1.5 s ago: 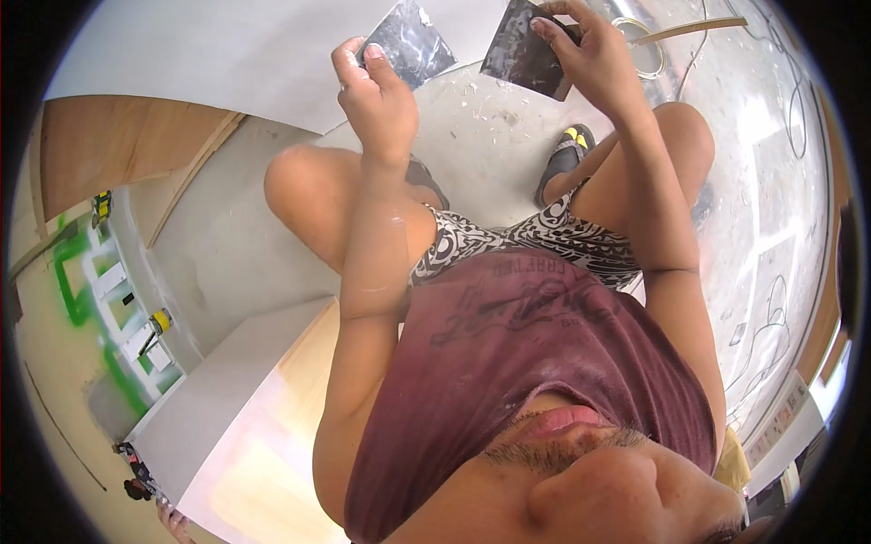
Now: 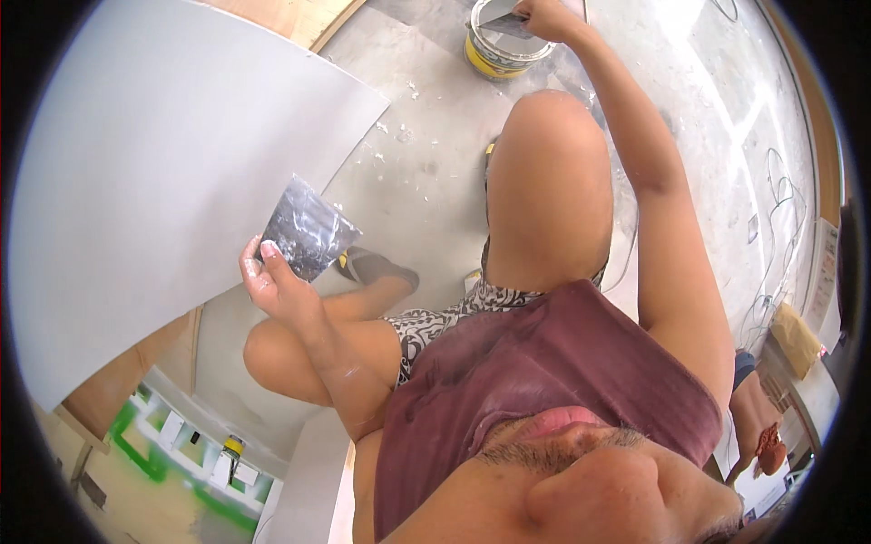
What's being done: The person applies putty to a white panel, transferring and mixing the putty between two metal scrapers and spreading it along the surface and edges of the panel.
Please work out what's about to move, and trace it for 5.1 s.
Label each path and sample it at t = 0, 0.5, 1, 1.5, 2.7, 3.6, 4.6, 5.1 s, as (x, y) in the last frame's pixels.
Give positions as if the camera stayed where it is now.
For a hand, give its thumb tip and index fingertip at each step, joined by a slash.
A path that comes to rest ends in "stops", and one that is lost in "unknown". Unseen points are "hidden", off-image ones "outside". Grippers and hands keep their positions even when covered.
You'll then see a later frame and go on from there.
putty-smeared metal scraper: (309, 228) (321, 213) (337, 213) (363, 207) outside (381, 7) (262, 243) (225, 290)
dark metal scraper: (505, 23) (510, 45) (513, 33) (516, 21) outside outside (310, 209) (336, 133)
left hand: (263, 241)/(261, 232) (274, 227)/(272, 219) (301, 217)/(298, 209) (324, 213)/(324, 204) outside (335, 40)/(323, 29) (247, 261)/(240, 240) (208, 310)/(207, 294)
right hand: (531, 26)/(524, 17) (518, 35)/(512, 31) (506, 55)/(504, 54) (536, 19)/(525, 10) (597, 2)/outside (532, 1)/outside (310, 206)/(297, 175) (322, 102)/(318, 96)

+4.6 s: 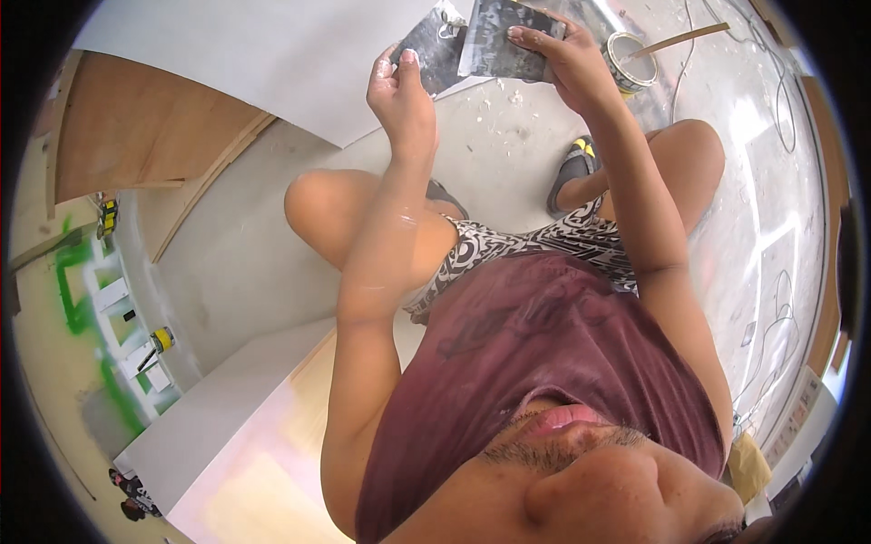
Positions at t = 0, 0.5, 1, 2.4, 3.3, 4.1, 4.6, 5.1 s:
putty-smeared metal scraper: (430, 50) (360, 63) (279, 54) (290, 60) (287, 60) (277, 80) (271, 79) (271, 87)
dark metal scraper: (506, 41) (519, 34) (474, 43) hidden hidden (486, 28) (485, 18) (484, 6)
left hand: (408, 51)/(408, 40) (334, 63)/(334, 60) (248, 65)/(247, 63) (251, 70)/(253, 71) (246, 77)/(247, 76) (237, 97)/(242, 91) (233, 95)/(237, 90) (233, 103)/(237, 97)
right hand: (518, 33)/(513, 18) (527, 9)/(525, 5) (484, 36)/(485, 31) (405, 4)/outside (461, 21)/(475, 9) (503, 19)/(504, 13) (340, 41)/(340, 16) outside

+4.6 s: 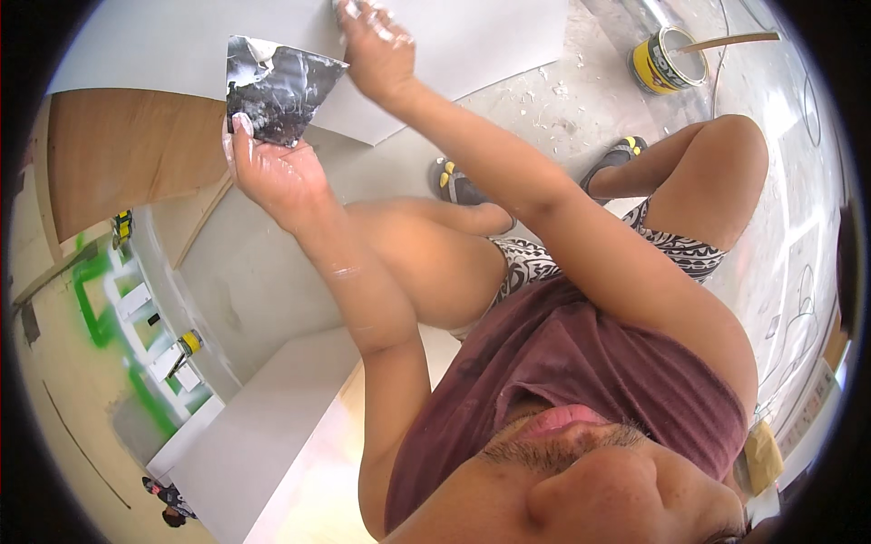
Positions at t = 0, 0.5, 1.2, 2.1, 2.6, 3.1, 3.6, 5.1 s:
putty-smeared metal scraper: (279, 90) (280, 99) (300, 78) (359, 29) (369, 21) (421, 32) stops
dark metal scraper: outside outside hidden (423, 8) outside outside hidden outside
left hand: (234, 116)/(238, 108) (235, 125)/(240, 114) (251, 106)/(254, 94) (318, 51)/(324, 39) (327, 42)/(328, 22) (384, 41)/(387, 21) (367, 43)/(375, 24) (370, 42)/(377, 25)
right hand: (356, 31)/(354, 3) outside outside (427, 7)/outside outside outside unknown

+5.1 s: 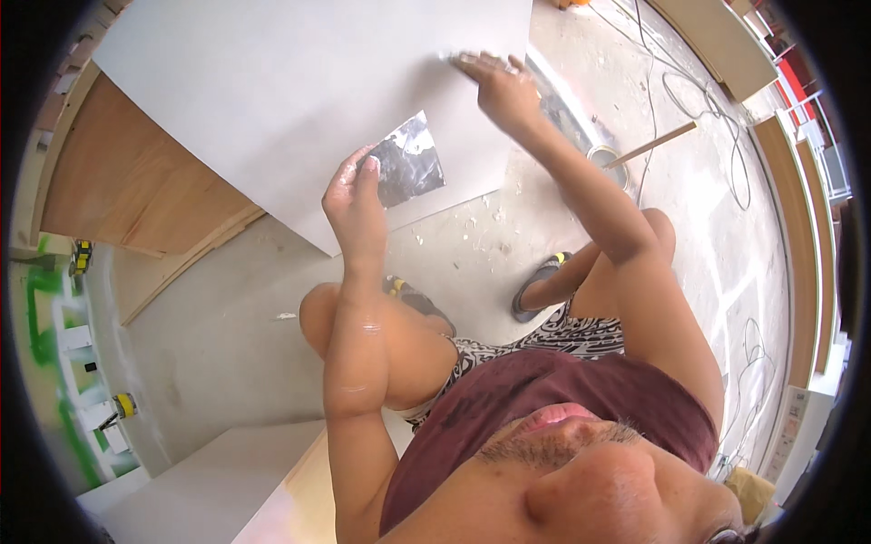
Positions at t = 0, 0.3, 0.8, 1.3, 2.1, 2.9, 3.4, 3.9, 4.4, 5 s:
putty-smeared metal scraper: (406, 160) (406, 158) (411, 155) (409, 156) (406, 158) (406, 155) (392, 165) (396, 142) (386, 132) (405, 133)
dark metal scraper: (465, 63) hidden hidden hidden (478, 66) (483, 47) (487, 33) (486, 91) (488, 118) hidden
right hand: (484, 70)/(456, 52) outside outside outside (494, 76)/(469, 54) outside (489, 20)/outside (487, 103)/(484, 80) (476, 121)/(468, 108) outside

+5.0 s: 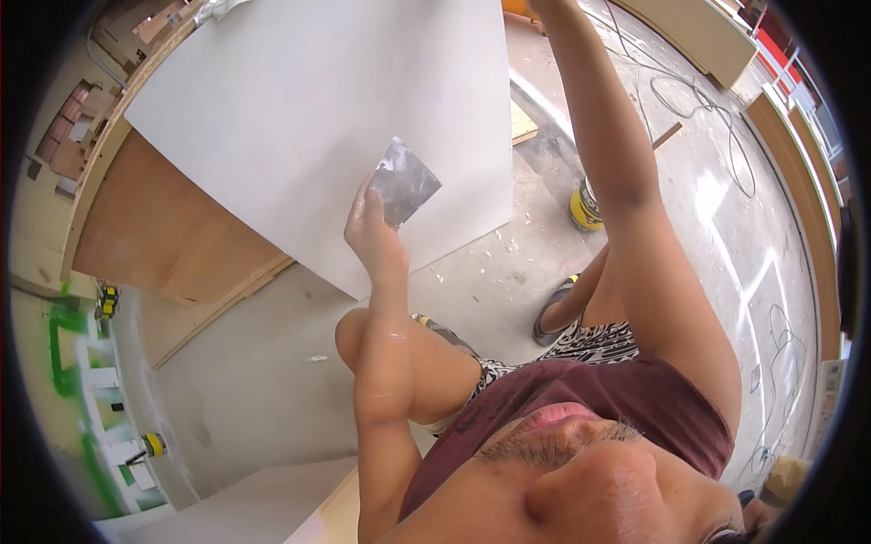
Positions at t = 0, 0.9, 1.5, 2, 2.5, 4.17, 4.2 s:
putty-smeared metal scraper: (403, 182) (394, 194) stops

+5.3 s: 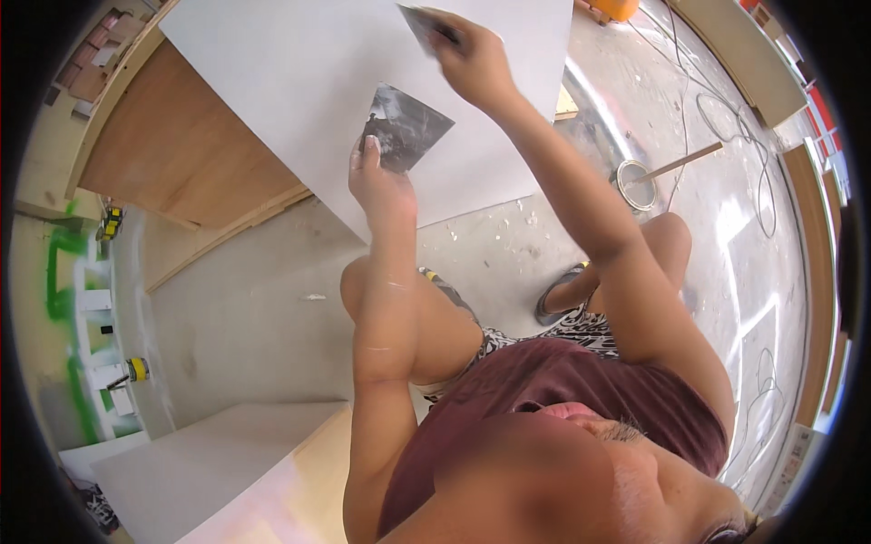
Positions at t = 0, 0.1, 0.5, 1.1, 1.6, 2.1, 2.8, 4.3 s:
putty-smeared metal scraper: (404, 128) (403, 127) (390, 130) (436, 144) (450, 146) (437, 150) (422, 150) (422, 150)
dark metal scraper: (429, 30) (442, 74) (480, 112) hidden hidden hidden hidden (460, 124)
left hand: (369, 139)/(374, 126) (369, 138)/(373, 124) (363, 141)/(366, 128) (410, 147)/(412, 136) (415, 145)/(419, 135) (400, 151)/(406, 141) (385, 154)/(391, 143) (396, 148)/(403, 142)
right hand: (420, 42)/(421, 22) (440, 70)/(433, 50) (478, 100)/(470, 92) outside outside outside outside (459, 104)/(455, 101)

